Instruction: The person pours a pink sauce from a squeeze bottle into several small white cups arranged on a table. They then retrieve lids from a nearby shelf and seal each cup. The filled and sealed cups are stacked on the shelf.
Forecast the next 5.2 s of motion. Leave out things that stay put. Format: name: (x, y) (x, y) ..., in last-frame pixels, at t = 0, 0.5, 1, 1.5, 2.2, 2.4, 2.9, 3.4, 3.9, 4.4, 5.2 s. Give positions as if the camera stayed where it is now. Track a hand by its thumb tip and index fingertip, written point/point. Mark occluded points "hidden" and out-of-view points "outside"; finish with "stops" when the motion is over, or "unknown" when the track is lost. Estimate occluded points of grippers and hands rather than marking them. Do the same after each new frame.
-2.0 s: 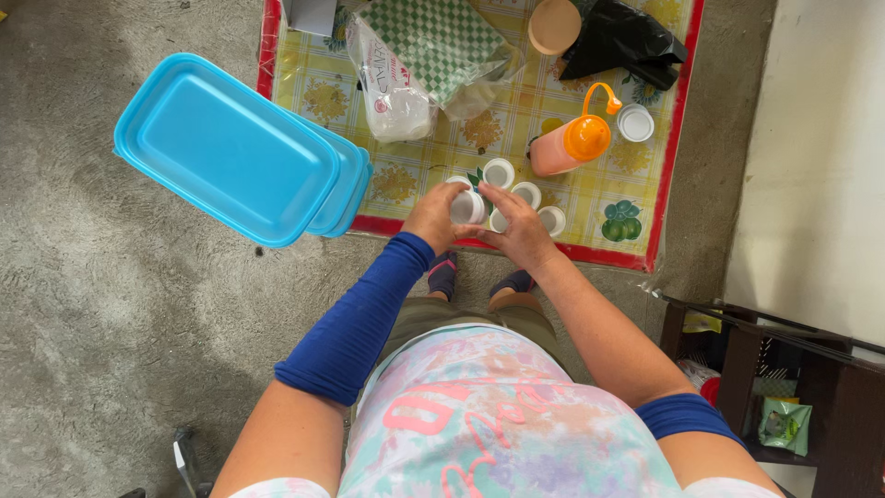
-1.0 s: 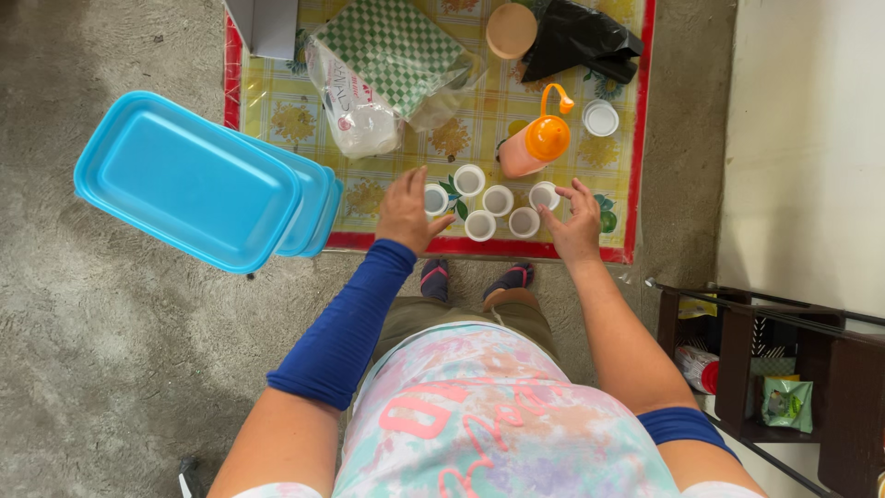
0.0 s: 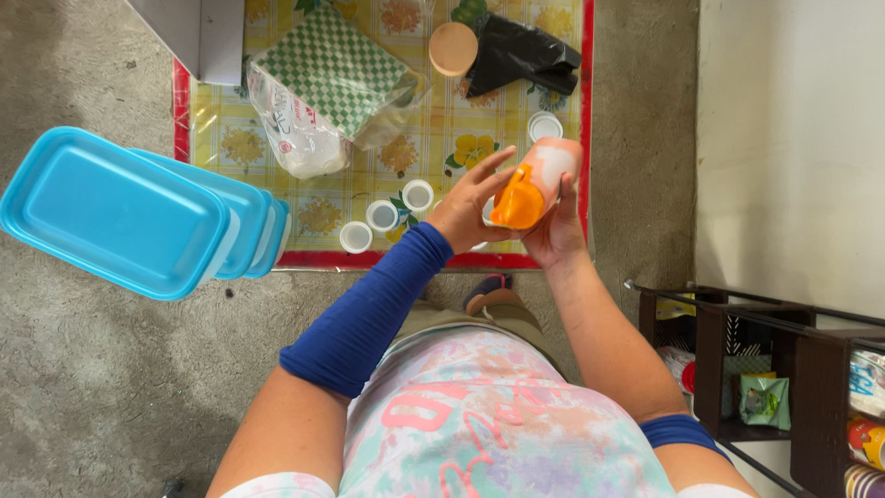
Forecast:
partly empty sauce squeeze bottle with orange cap: (536, 183) (592, 167) (582, 173) (582, 175) (580, 176) (580, 176) (583, 174) (579, 173) (563, 182) (555, 185) (554, 185)
left hand: (511, 237)/(519, 169) (487, 206)/(487, 186) (470, 200)/(477, 188) (473, 201)/(478, 187) (472, 202)/(477, 188) (473, 200)/(478, 188) (472, 197)/(480, 185) (471, 197)/(478, 184) (458, 206)/(464, 198) (452, 211)/(459, 202) (451, 211)/(459, 201)
right hand: (574, 178)/(537, 159) (580, 181)/(595, 154) (553, 193)/(568, 176) (554, 192)/(568, 177) (552, 193)/(569, 177) (553, 191)/(571, 174) (556, 189)/(574, 171) (551, 188)/(568, 172) (541, 201)/(554, 185) (532, 205)/(547, 188) (530, 202)/(546, 186)

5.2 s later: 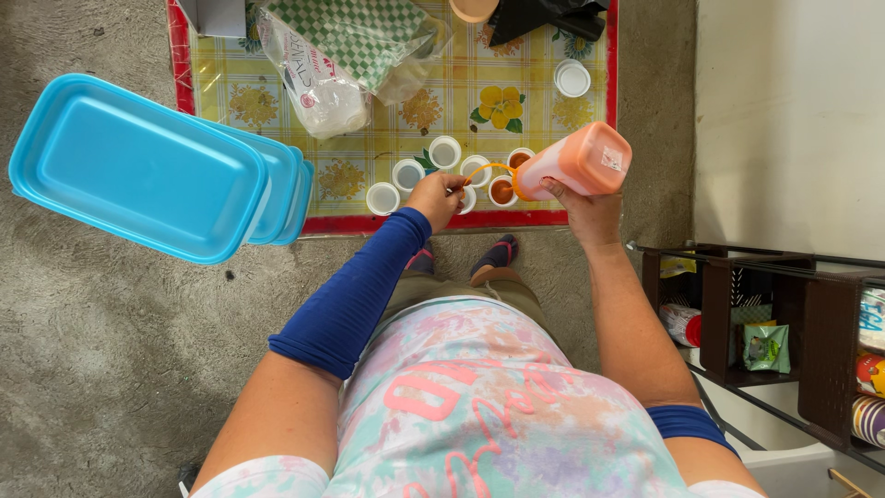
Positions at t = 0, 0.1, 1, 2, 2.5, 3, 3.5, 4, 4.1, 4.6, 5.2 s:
partly empty sauce squeeze bottle with orange cap: (573, 165) (574, 164) (570, 158) (570, 157) (556, 162) (541, 170) (536, 168) (538, 167) (539, 167) (538, 164) (541, 182)
left hand: (461, 192)/(469, 182) (462, 192)/(470, 181) (458, 188)/(467, 176) (460, 185)/(468, 174) (444, 194)/(453, 183) (434, 208)/(442, 194) (432, 207)/(439, 194) (435, 206)/(443, 194) (435, 206)/(442, 194) (436, 205)/(444, 192) (441, 201)/(448, 189)
right hand: (546, 183)/(563, 166) (546, 183)/(562, 167) (540, 178)/(564, 154) (541, 176)/(565, 152) (529, 187)/(548, 164) (513, 196)/(531, 169) (511, 193)/(532, 166) (510, 194)/(530, 166) (509, 194)/(528, 167) (514, 192)/(532, 167) (514, 205)/(537, 177)

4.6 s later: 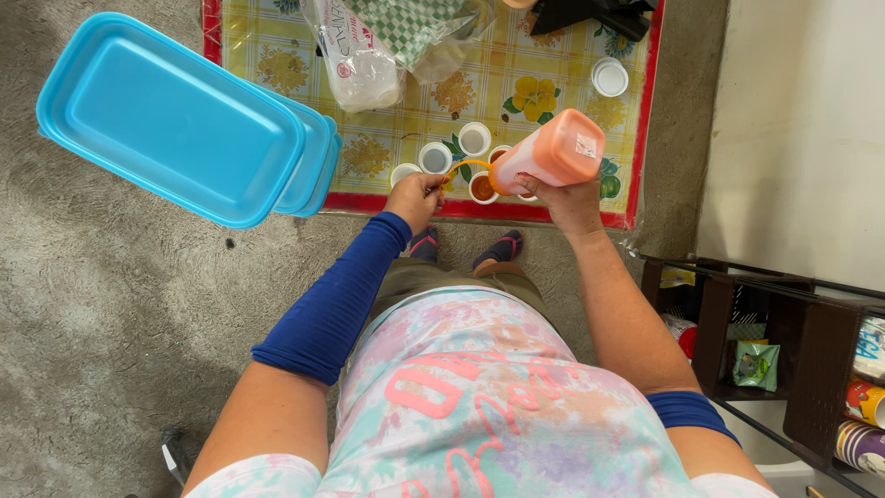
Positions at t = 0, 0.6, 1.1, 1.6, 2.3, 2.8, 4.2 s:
partly empty sauce squeeze bottle with orange cap: (548, 154) (550, 172) (551, 168) (561, 133) (550, 105) (583, 118) (542, 117)
left hand: (437, 192)/(446, 179) (442, 188)/(450, 176) (445, 184)/(453, 173) (451, 157)/(458, 146) (448, 140)/(452, 126) (438, 124)/(443, 105) (437, 138)/(440, 127)
right hand: (522, 180)/(540, 157) (521, 194)/(545, 167) (523, 189)/(542, 170) (532, 154)/(555, 128) (522, 126)/(546, 102) (542, 145)/(573, 109) (512, 140)/(536, 119)

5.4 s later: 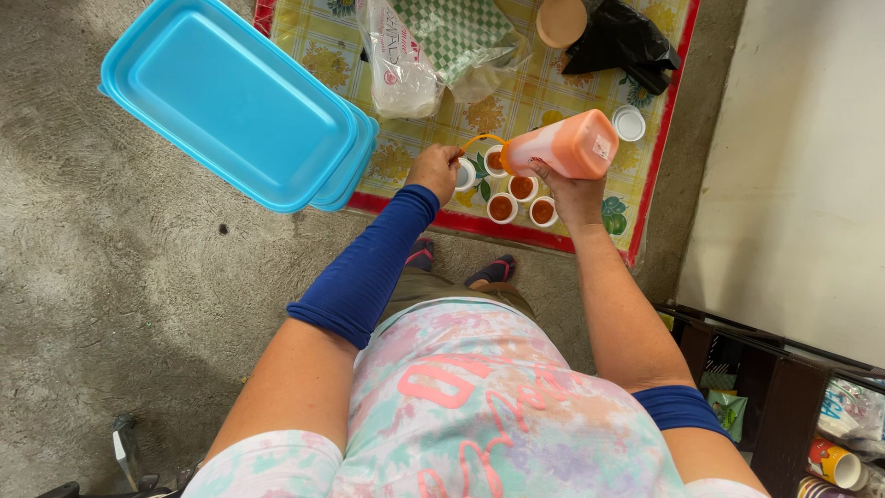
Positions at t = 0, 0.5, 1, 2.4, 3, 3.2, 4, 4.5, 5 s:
partly empty sauce squeeze bottle with orange cap: (561, 148) (573, 149) (579, 151) (739, 304) outside outside outside outside outside
left hand: (457, 163)/(459, 152) (469, 163)/(473, 152) (481, 161)/(486, 152) (554, 217)/(565, 199) (600, 272)/(602, 267) (609, 308)/(609, 302) (569, 343)/(567, 331) (546, 342)/(544, 330) (549, 344)/(546, 332)
right hand: (535, 164)/(554, 150) (553, 161)/(570, 143) (568, 156)/(573, 142) (696, 293)/(712, 281) (795, 485)/outside outside outside (877, 355)/outside (883, 343)/outside

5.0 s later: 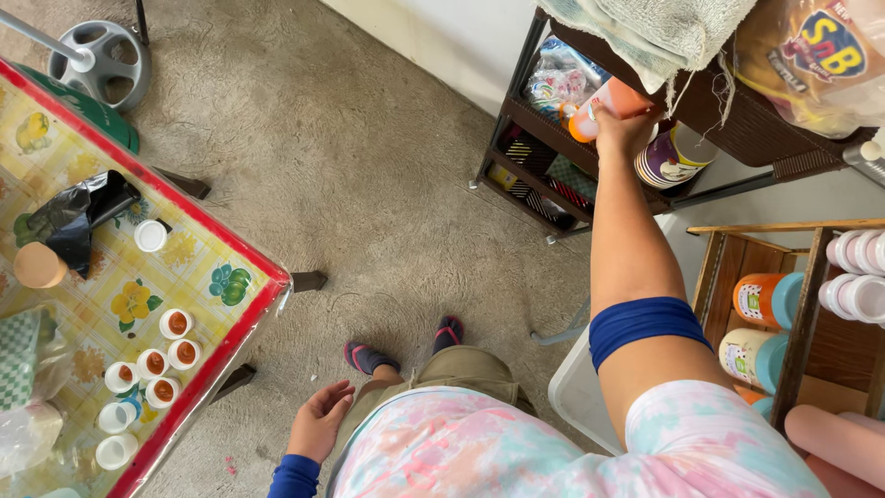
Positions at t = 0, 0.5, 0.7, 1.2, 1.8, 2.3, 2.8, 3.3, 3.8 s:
full pink sauce squeeze bottle with orange cap: outside outside outside outside outside outside outside (579, 316) (256, 356)
left hand: (347, 399)/(348, 386) (347, 392)/(347, 377) (349, 364)/(354, 354) (708, 366)/(721, 352) outside outside outside (498, 404)/(492, 375) (169, 437)/(175, 434)
right hand: (597, 105)/(665, 105) (596, 118)/(670, 114) (562, 175)/(619, 154) (555, 352)/(564, 344) outside (582, 467)/(591, 456) outside (619, 349)/(572, 276) (209, 382)/(210, 364)

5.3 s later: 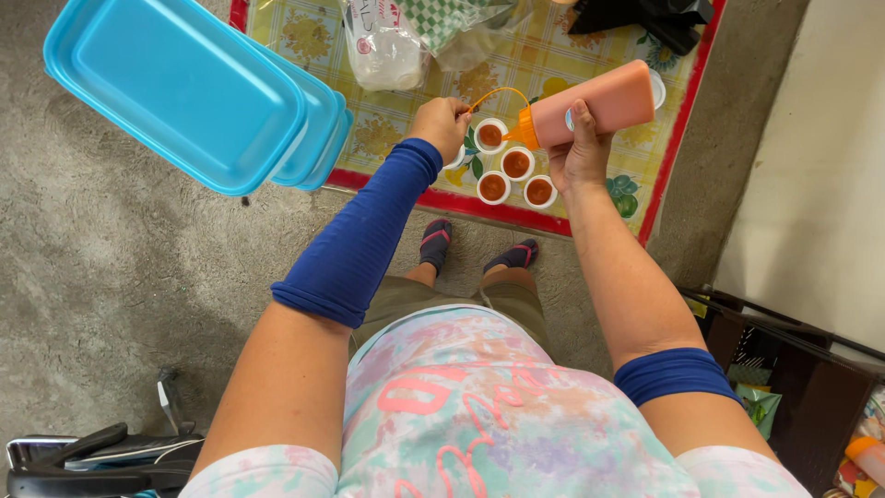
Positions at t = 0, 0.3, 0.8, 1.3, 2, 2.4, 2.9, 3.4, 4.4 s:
full pink sauce squeeze bottle with orange cap: (588, 107) (588, 84) (587, 77) (588, 74) (590, 76) (581, 135) (566, 121) (545, 85) (540, 78)
left hand: (470, 115)/(468, 112) (467, 111)/(467, 107) (465, 113)/(464, 109) (466, 112)/(465, 110) (467, 113)/(466, 108) (464, 161)/(466, 156) (448, 154)/(448, 147) (435, 132)/(436, 128) (432, 131)/(433, 128)
right hand: (579, 106)/(596, 92) (568, 93)/(597, 70) (559, 93)/(591, 68) (559, 92)/(590, 68) (565, 91)/(592, 68) (563, 146)/(580, 121) (544, 136)/(566, 111) (517, 105)/(550, 77) (512, 98)/(545, 69)

